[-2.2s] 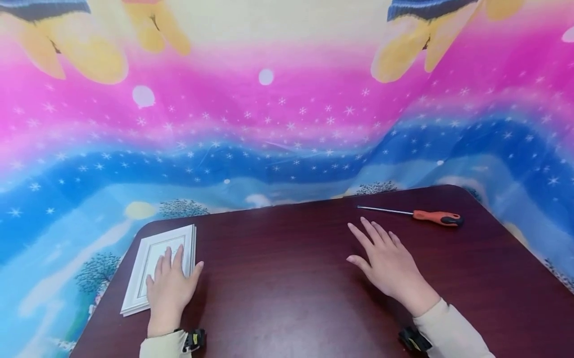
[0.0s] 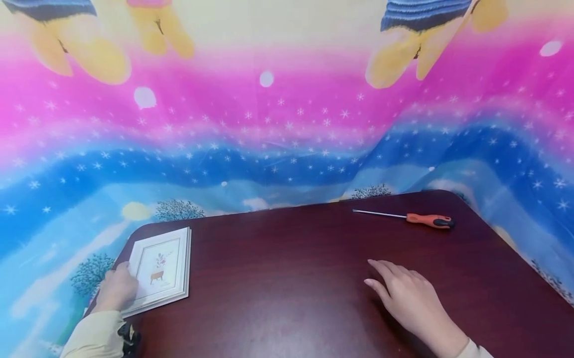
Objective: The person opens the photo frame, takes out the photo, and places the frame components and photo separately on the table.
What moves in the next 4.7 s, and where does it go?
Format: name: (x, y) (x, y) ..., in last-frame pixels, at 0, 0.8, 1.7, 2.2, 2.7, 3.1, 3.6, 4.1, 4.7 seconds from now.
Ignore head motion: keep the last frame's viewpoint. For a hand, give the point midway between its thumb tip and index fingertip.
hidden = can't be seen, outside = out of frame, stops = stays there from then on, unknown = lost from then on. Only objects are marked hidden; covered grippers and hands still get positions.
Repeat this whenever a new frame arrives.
white photo frame: (158, 270) (162, 268) (180, 265) (196, 263) (206, 261) (212, 261) (222, 258) (226, 257) (232, 254)
left hand: (126, 270) (132, 271) (154, 265) (168, 262) (180, 261) (186, 261) (197, 259) (199, 260) (206, 259)
right hand: (370, 272) (374, 275) (372, 277) (377, 278) (385, 281) (389, 281) (388, 281) (384, 279) (379, 279)

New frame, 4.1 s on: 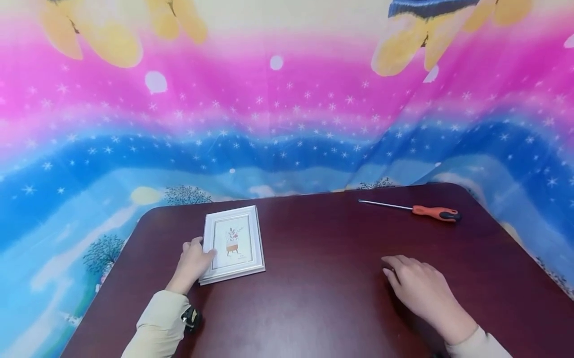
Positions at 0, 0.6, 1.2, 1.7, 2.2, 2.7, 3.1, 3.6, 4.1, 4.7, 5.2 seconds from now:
white photo frame: (232, 243) (239, 240) (259, 234) (266, 234) (279, 231) (290, 229) (292, 229) (293, 228) (292, 229) (288, 225) (288, 221)
left hand: (207, 245) (214, 244) (234, 242) (242, 238) (256, 234) (267, 232) (268, 232) (266, 236) (267, 234) (263, 225) (263, 218)
right hand: (387, 270) (382, 270) (384, 271) (382, 272) (382, 274) (381, 275) (379, 278) (377, 279) (376, 281) stops

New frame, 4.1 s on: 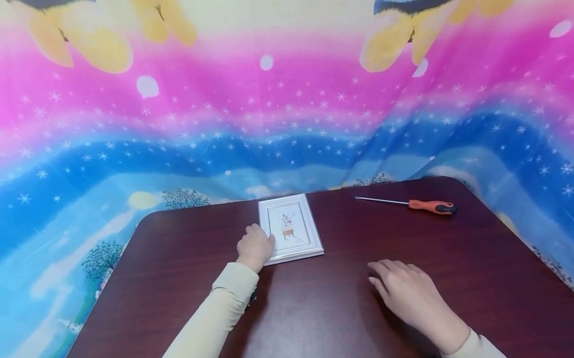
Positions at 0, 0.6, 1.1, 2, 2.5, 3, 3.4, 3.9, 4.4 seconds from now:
white photo frame: (290, 228) (285, 224) (286, 220) (290, 211) (293, 211) (297, 210) (303, 208) (309, 214) (312, 219)
left hand: (265, 234) (260, 225) (260, 218) (270, 197) (279, 194) (293, 199) (304, 204) (314, 215) (320, 231)

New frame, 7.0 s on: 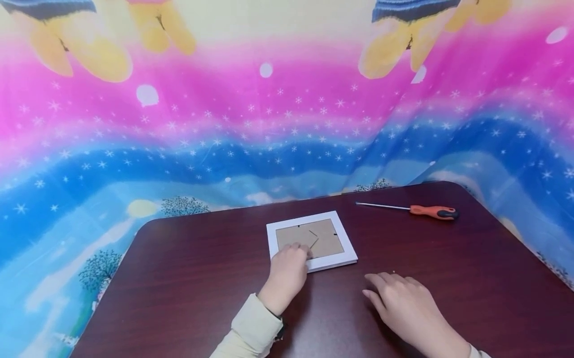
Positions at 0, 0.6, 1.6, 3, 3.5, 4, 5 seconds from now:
left hand: (311, 262) (304, 257) (288, 251) (285, 254) (285, 255) (284, 254) (289, 260)
right hand: (369, 287) (362, 289) (375, 244) (419, 209) (425, 212) stops

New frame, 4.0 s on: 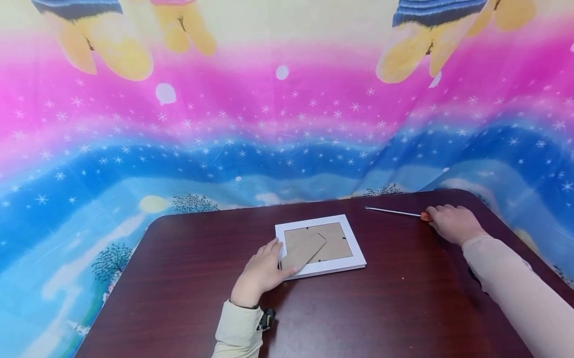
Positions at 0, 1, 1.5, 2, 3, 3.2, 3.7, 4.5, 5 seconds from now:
orange-handled screwdriver: (424, 216) (425, 215) (433, 215) (440, 226) (402, 236) (397, 237) (396, 238) (395, 238) (399, 245)
left hand: (292, 256) (297, 262) (297, 260) (296, 256) (297, 256) (297, 255) (302, 247) (296, 246) (291, 256)
right hand: (434, 221) (436, 221) (445, 222) (452, 234) (411, 240) (406, 241) (404, 241) (402, 241) (408, 250)

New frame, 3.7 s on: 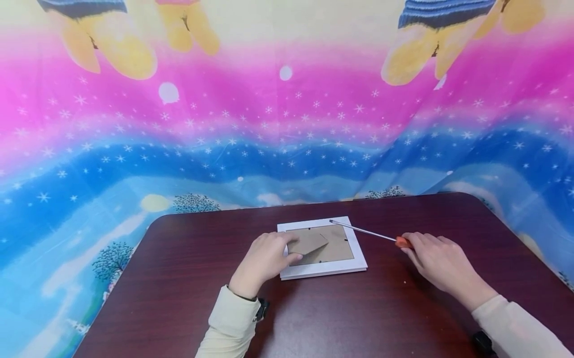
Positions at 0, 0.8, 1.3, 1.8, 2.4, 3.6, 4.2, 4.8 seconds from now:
orange-handled screwdriver: (399, 242) (398, 242) (402, 249) (412, 259) (396, 264) (358, 260) (349, 250) (331, 252)
left hand: (303, 249) (298, 248) (292, 258) stops
right hand: (407, 245) (404, 245) (411, 254) (421, 264) (404, 268) (365, 260) (361, 252) (353, 255)

